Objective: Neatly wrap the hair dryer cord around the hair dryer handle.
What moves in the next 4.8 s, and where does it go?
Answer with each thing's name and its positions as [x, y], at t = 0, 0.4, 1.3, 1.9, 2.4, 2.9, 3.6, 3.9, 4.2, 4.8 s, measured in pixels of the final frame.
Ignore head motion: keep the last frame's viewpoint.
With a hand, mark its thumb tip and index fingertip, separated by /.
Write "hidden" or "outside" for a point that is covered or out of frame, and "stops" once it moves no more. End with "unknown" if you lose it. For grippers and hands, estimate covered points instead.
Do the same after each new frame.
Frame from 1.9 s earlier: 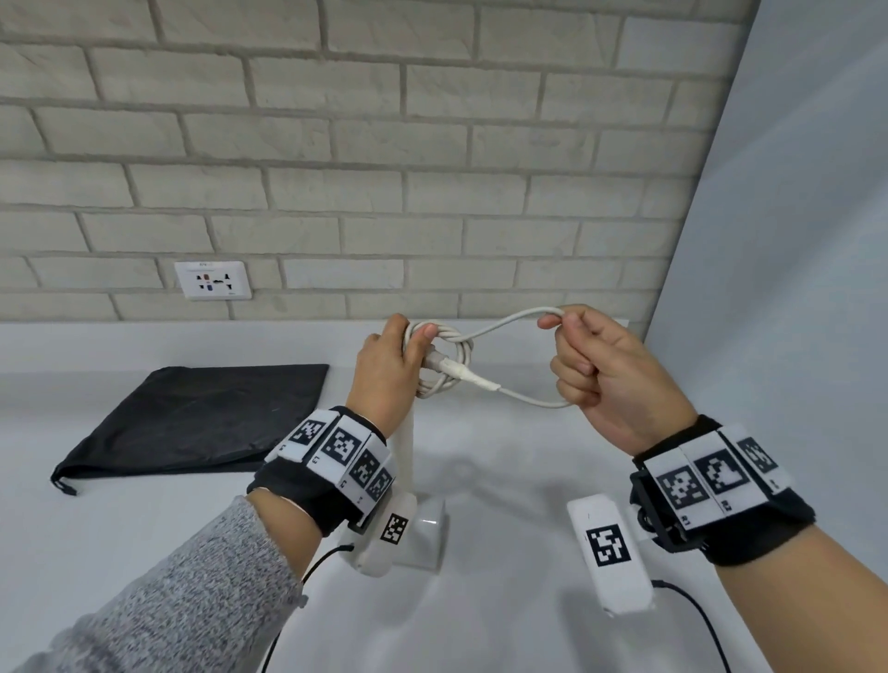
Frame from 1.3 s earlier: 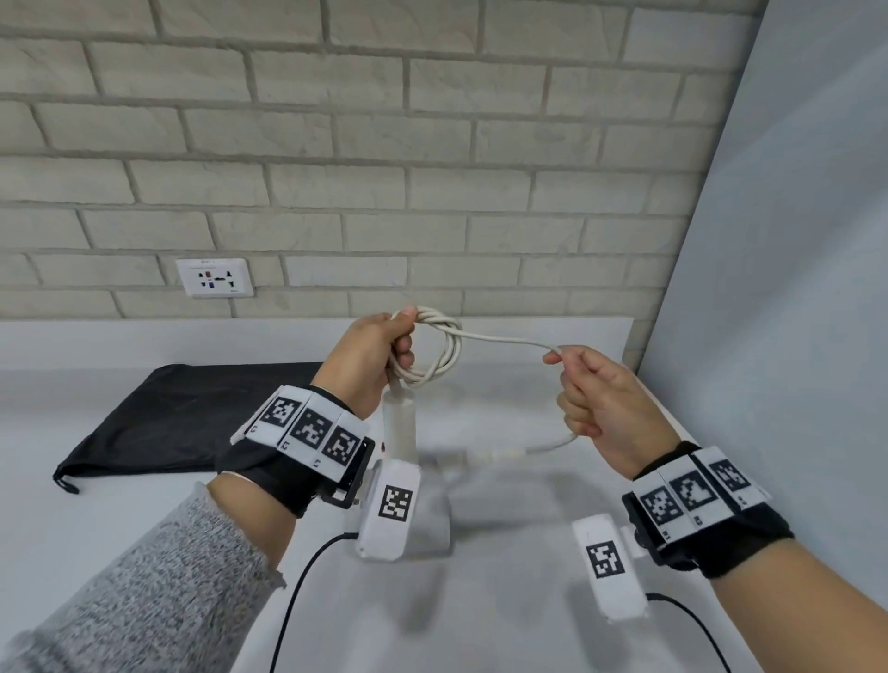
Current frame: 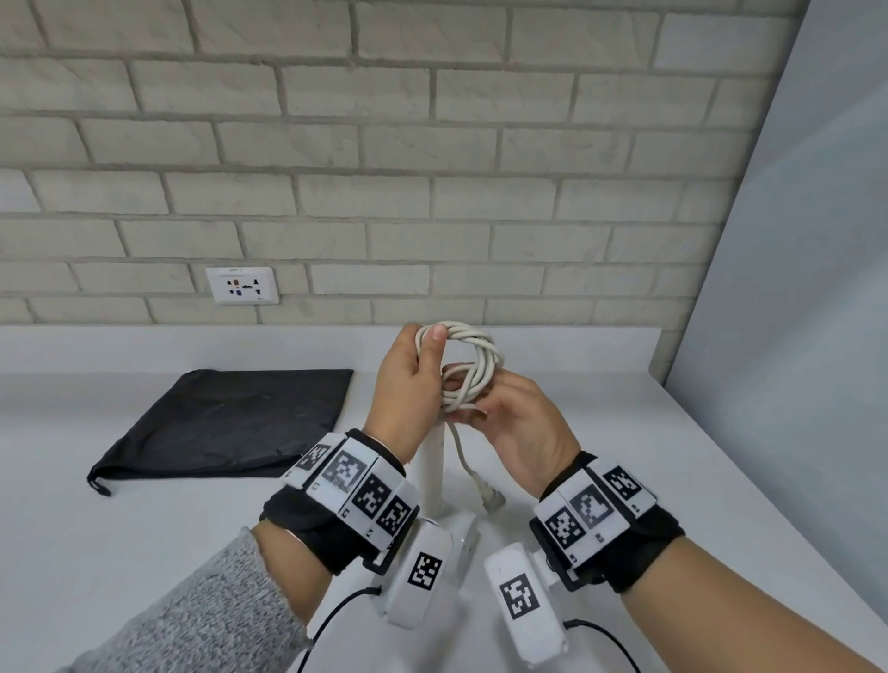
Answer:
white hair dryer with cord: [431, 472] [444, 476] [460, 490] [453, 461] [460, 471] [454, 478] [457, 476] [460, 477] [460, 485] [451, 490]
left hand: [438, 319]/[450, 343] [469, 329]/[466, 350] [480, 336]/[469, 352] [457, 309]/[461, 338] [462, 320]/[472, 347] [478, 333]/[485, 360] [502, 340]/[484, 391] [498, 325]/[498, 398] [517, 423]/[509, 403] [500, 402]/[494, 383]
right hand: [464, 397]/[442, 381] [482, 361]/[468, 375] [503, 405]/[499, 410] [574, 386]/[539, 379] [476, 460]/[475, 475] [474, 369]/[473, 383] [499, 383]/[491, 362] [503, 370]/[504, 363] [513, 385]/[515, 387] [519, 391]/[525, 390]

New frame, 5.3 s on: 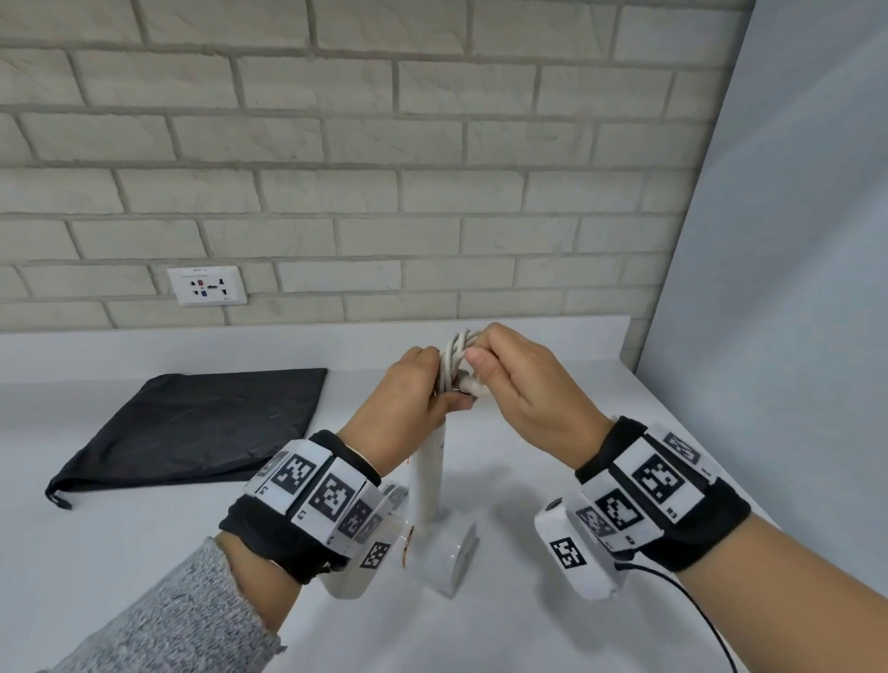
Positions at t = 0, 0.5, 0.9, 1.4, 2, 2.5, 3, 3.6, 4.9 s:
white hair dryer with cord: [427, 486] [429, 486] [429, 484] [430, 490] [443, 489] [440, 481] [447, 478] [436, 473] [377, 515]
left hand: [470, 388]/[443, 384] [469, 391]/[454, 379] [467, 388]/[457, 371] [476, 389]/[463, 369] [497, 385]/[486, 399] [481, 363]/[481, 386] [489, 361]/[487, 385] [456, 337]/[448, 361] [312, 501]/[302, 513]
right hand: [471, 343]/[474, 371] [460, 329]/[473, 348] [487, 339]/[487, 336] [503, 343]/[500, 364] [526, 299]/[514, 307] [519, 328]/[504, 351] [526, 337]/[505, 355] [459, 375]/[460, 339] [419, 520]/[406, 506]

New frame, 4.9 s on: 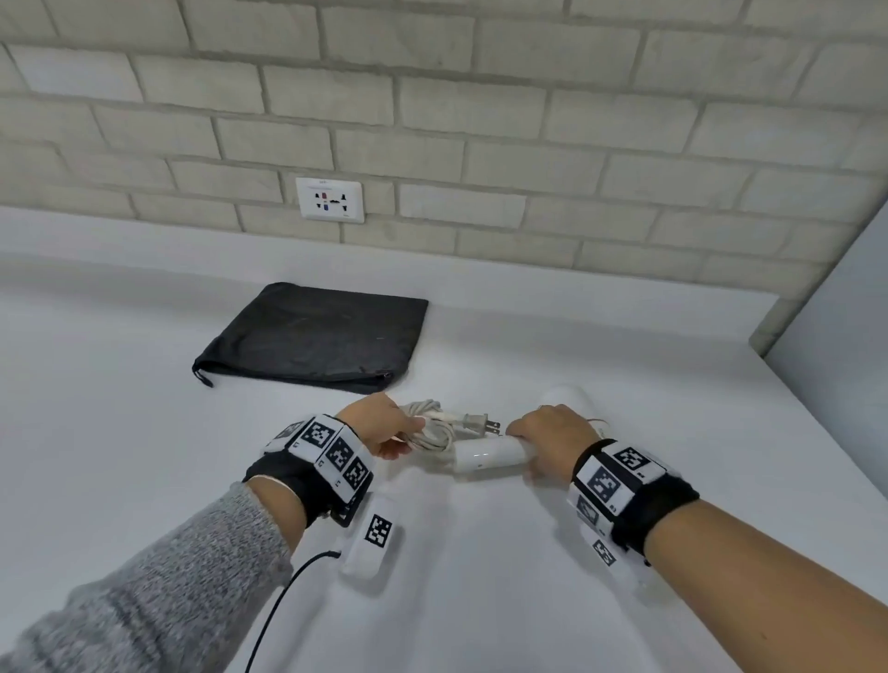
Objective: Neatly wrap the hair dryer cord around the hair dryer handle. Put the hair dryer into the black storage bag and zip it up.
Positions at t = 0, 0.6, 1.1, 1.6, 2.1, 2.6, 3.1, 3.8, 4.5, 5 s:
white hair dryer with cord: [497, 452] [480, 460] [480, 460] [480, 460] [528, 441] [405, 415] [414, 411] hidden hidden hidden
black zippered storage bag: [322, 337] [315, 329] [353, 357] [362, 368] [342, 369] [337, 380] [402, 431] [429, 456] [449, 451] [465, 461]
left hand: [424, 425]/[414, 434] [352, 381]/[355, 373] [388, 353]/[408, 357] [260, 344]/[274, 349] [261, 378]/[289, 344] [316, 393]/[371, 327] [309, 389]/[344, 308] [336, 509]/[391, 484] [543, 494]/[512, 507] [573, 505]/[544, 506]
right hand: [528, 465]/[514, 449] [466, 413]/[462, 394] [443, 340]/[447, 346] [458, 407]/[449, 366] [467, 473]/[435, 446] [405, 398]/[364, 331] [426, 428]/[379, 404] [440, 484]/[429, 455] [556, 493]/[569, 515] [552, 497]/[579, 522]

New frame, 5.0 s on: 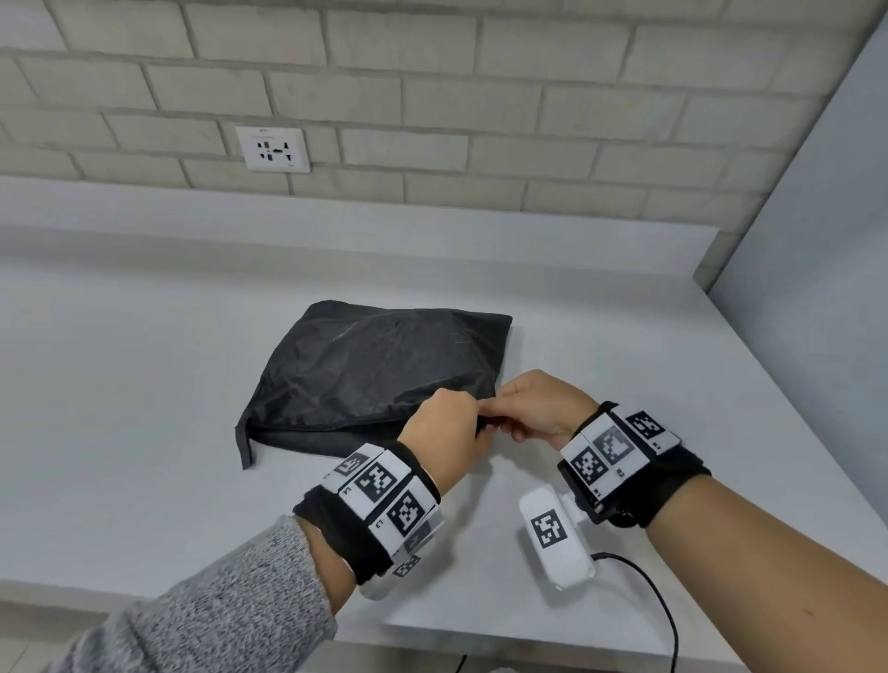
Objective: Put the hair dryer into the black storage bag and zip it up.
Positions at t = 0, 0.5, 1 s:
left hand: [489, 414]/[468, 419] [439, 438]/[421, 459] [256, 438]/[224, 447]
right hand: [470, 407]/[491, 426] [488, 413]/[498, 427] [511, 424]/[533, 429]

